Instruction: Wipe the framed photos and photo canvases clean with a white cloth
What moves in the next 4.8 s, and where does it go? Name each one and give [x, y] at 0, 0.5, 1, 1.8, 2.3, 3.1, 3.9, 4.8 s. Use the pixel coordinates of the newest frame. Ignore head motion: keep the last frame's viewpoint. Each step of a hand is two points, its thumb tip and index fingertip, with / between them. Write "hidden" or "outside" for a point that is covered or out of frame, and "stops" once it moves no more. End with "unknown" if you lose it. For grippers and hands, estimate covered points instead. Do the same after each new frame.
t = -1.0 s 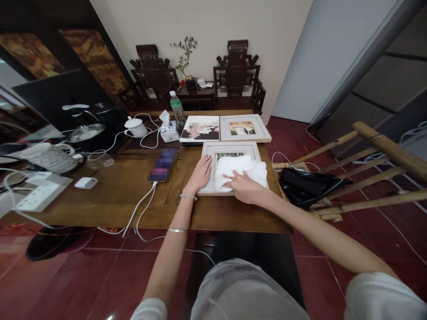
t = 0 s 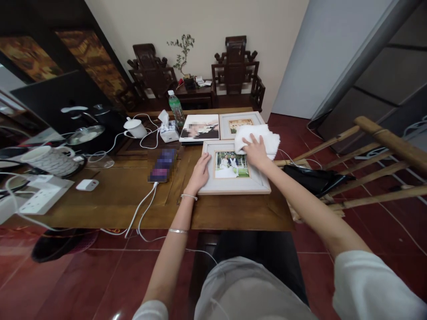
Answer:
white cloth: [257, 142] [277, 174] [227, 173] [223, 142] [264, 149] [259, 151] [225, 181] [263, 158]
right hand: [249, 151]/[242, 150] [272, 191]/[258, 188] [221, 191]/[213, 189] [215, 152]/[209, 151] [262, 161]/[249, 160] [258, 163]/[243, 157] [210, 198]/[206, 197] [264, 172]/[251, 169]

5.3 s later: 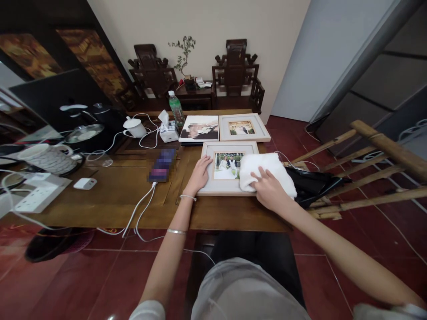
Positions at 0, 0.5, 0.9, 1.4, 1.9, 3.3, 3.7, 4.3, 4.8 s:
white cloth: [266, 174] [260, 157] [257, 151] [255, 182] [246, 149] [242, 178] [228, 168] [237, 146] [264, 176]
left hand: [206, 170]/[215, 160] [205, 170]/[215, 161] [205, 170]/[215, 161] [205, 169]/[214, 161] [205, 169]/[214, 161] [211, 167]/[214, 159] [209, 161]/[211, 154] [210, 166]/[212, 156] [206, 168]/[213, 158]
right hand: [260, 188]/[252, 185] [255, 170]/[245, 163] [250, 161]/[244, 157] [251, 199]/[236, 193] [242, 162]/[232, 158] [241, 194]/[222, 193] [220, 184]/[212, 182] [227, 158]/[221, 155] [261, 194]/[248, 187]

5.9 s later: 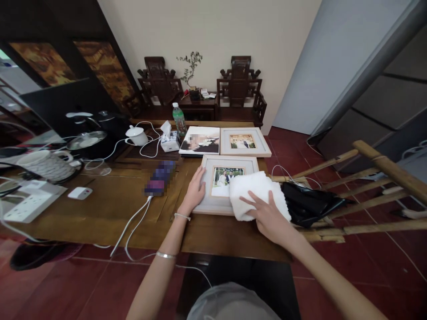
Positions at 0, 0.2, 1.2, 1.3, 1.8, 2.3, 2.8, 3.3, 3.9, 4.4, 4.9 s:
white cloth: [258, 196] [257, 198] [261, 216] [265, 217] stops
framed green garden wedding photo: [228, 182] [229, 181] [204, 164] [217, 161] [272, 156] [297, 160] [299, 154] [311, 132] [262, 141] [246, 142] [243, 142]
framed golden-toned wedding photo: [243, 141] [243, 141] [243, 141] [243, 141] [243, 141] [244, 140] [246, 138] [247, 148] [224, 184] stops
left hand: [205, 182]/[206, 168] [205, 182]/[200, 171] [168, 188]/[173, 185] [181, 181]/[183, 180] [224, 152]/[236, 160] [234, 148]/[231, 152] [237, 150]/[235, 150] [220, 167]/[219, 165] [199, 213]/[198, 209] [200, 209]/[200, 206] [200, 208]/[199, 204]
right hand: [266, 219]/[244, 218] [265, 223]/[246, 222] [266, 223]/[255, 214] [292, 198]/[272, 187] [310, 190]/[314, 177] [334, 199]/[339, 188] [342, 192]/[345, 182] [360, 177]/[370, 161] [290, 155]/[290, 147] [268, 154]/[270, 147] [265, 154]/[266, 146]

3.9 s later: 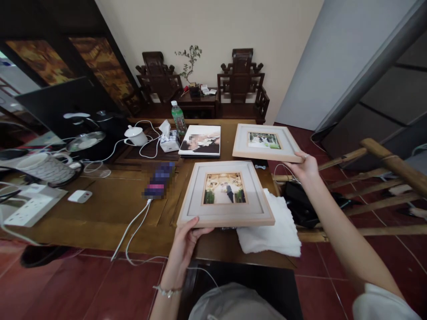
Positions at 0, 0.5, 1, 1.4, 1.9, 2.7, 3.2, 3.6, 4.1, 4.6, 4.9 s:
white cloth: [270, 227] [270, 227] [270, 227] [270, 227] [270, 227] [269, 223] [343, 248] [328, 221] [263, 188] [263, 192] [262, 191]
framed green garden wedding photo: [264, 140] [248, 141] [245, 141] stops
left hand: [200, 218]/[199, 214] [201, 213]/[200, 210] [201, 212]/[200, 208] [200, 212]/[200, 207] [196, 209]/[197, 206] [194, 205]/[194, 200] [199, 204]/[201, 200] [200, 211]/[196, 209] [205, 188]/[205, 177] [207, 185]/[213, 179] [207, 186]/[211, 178]
right hand: [295, 155]/[295, 147] [271, 153]/[273, 146] [267, 153]/[268, 145] [265, 153]/[265, 146] [268, 157]/[269, 151] [256, 247]/[252, 249] [361, 251]/[367, 256] [346, 219]/[344, 216] [278, 203]/[262, 198] [266, 209]/[248, 198] [265, 208]/[249, 197]

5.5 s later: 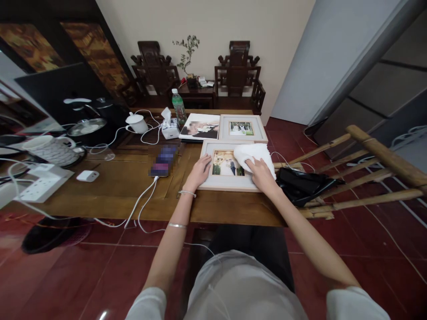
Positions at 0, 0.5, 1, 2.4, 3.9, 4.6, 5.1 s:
white cloth: [254, 160] [221, 141] [246, 141] [260, 177] [248, 162] [249, 180] [247, 149]
right hand: [257, 172]/[243, 162] [220, 152]/[213, 151] [240, 148]/[235, 149] [258, 193]/[247, 186] [242, 173]/[232, 166] [248, 193]/[233, 190] [241, 158]/[233, 151]

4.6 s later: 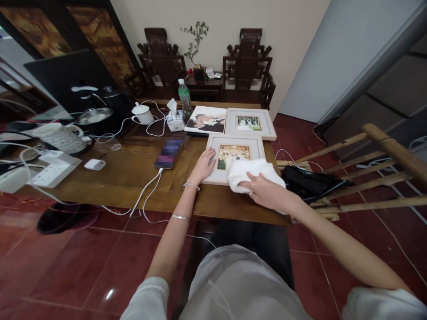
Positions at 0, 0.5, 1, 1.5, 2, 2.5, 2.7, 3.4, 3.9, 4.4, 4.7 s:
white cloth: [255, 177] [254, 145] [252, 161] [249, 157] [248, 152] [242, 164] [245, 145] [239, 165] [245, 168] [273, 169] [274, 158]
right hand: [253, 190]/[238, 186] [248, 154]/[239, 147] [246, 175]/[235, 170] [244, 168]/[233, 161] [240, 166]/[230, 160] [233, 177]/[222, 169] [237, 157]/[226, 149] [232, 179]/[223, 179] [232, 181]/[226, 180] [263, 184]/[255, 183] [266, 172]/[259, 171]

